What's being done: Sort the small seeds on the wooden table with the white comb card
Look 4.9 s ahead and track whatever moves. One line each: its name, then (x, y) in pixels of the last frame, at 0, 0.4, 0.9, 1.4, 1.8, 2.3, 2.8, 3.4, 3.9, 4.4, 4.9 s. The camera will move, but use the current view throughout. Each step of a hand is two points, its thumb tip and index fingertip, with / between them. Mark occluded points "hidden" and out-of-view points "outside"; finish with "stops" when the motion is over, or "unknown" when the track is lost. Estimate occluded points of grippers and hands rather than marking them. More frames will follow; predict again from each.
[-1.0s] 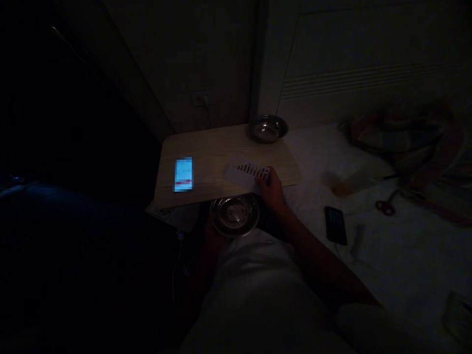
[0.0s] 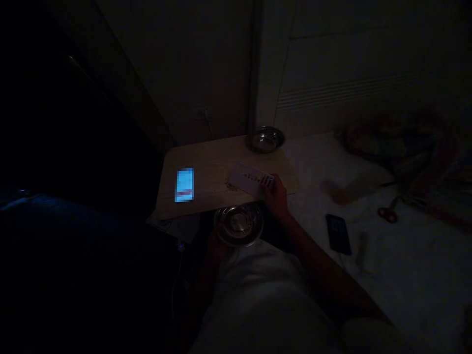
white comb card: (251, 182) (256, 178) (258, 176) (255, 179) (255, 180) (260, 178) (252, 180) (255, 180) (261, 176) (275, 173) (275, 169)
right hand: (263, 185)/(264, 180) (267, 183)/(268, 178) (270, 181)/(271, 177) (267, 183)/(268, 179) (266, 184)/(267, 179) (271, 182)/(272, 178) (264, 184)/(265, 179) (266, 184)/(267, 179) (275, 179)/(277, 176) (286, 178)/(288, 175) (284, 176)/(288, 174)

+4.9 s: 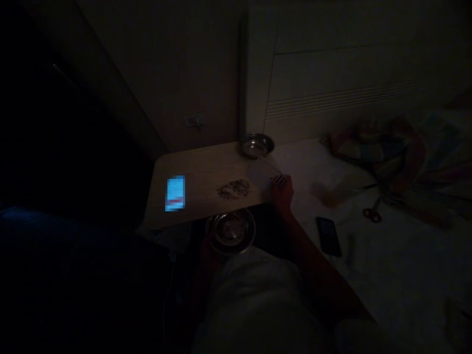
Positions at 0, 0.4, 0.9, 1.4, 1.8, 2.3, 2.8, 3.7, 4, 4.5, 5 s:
white comb card: (266, 176) (259, 175) (242, 177) (253, 171) (255, 175) (242, 185) (245, 180) (251, 191) (251, 193) (249, 191) (245, 194)
right hand: (276, 182)/(279, 180) (267, 181)/(272, 178) (253, 181)/(256, 177) (263, 177)/(266, 174) (266, 179)/(270, 174) (253, 184)/(255, 179) (256, 182)/(259, 177) (262, 191)/(264, 187) (262, 192)/(264, 189) (261, 191)/(262, 187) (256, 192)/(257, 189)

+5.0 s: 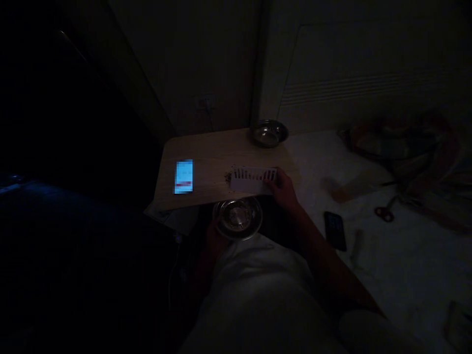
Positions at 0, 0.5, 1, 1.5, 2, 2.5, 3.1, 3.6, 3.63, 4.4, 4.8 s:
white comb card: (253, 181) (254, 181) (248, 186) (245, 184) (270, 173) (254, 185) (260, 175) (260, 175) (261, 174) (262, 182) (263, 185)
right hand: (265, 180)/(267, 177) (267, 181)/(266, 175) (263, 184)/(260, 180) (259, 184)/(257, 179) (283, 173)/(285, 169) (268, 184)/(270, 180) (272, 175)/(274, 172) (272, 176)/(274, 173) (273, 176)/(275, 172) (275, 181)/(277, 178) (275, 186)/(277, 182)

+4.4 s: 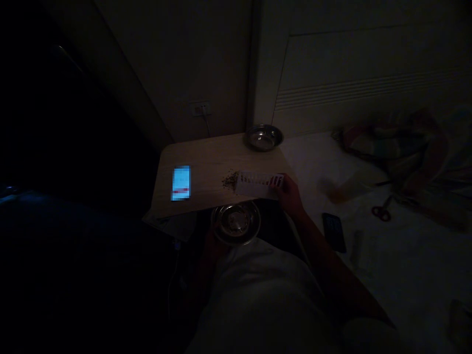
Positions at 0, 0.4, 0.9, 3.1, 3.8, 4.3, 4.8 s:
white comb card: (259, 186) (259, 189) (282, 177) (249, 158) (278, 179) (280, 180) (282, 182)
right hand: (272, 185)/(273, 182) (272, 190)/(273, 186) (293, 180)/(298, 180) (262, 161)/(263, 154) (288, 179)/(289, 176) (289, 182)/(290, 179) (291, 184)/(291, 180)

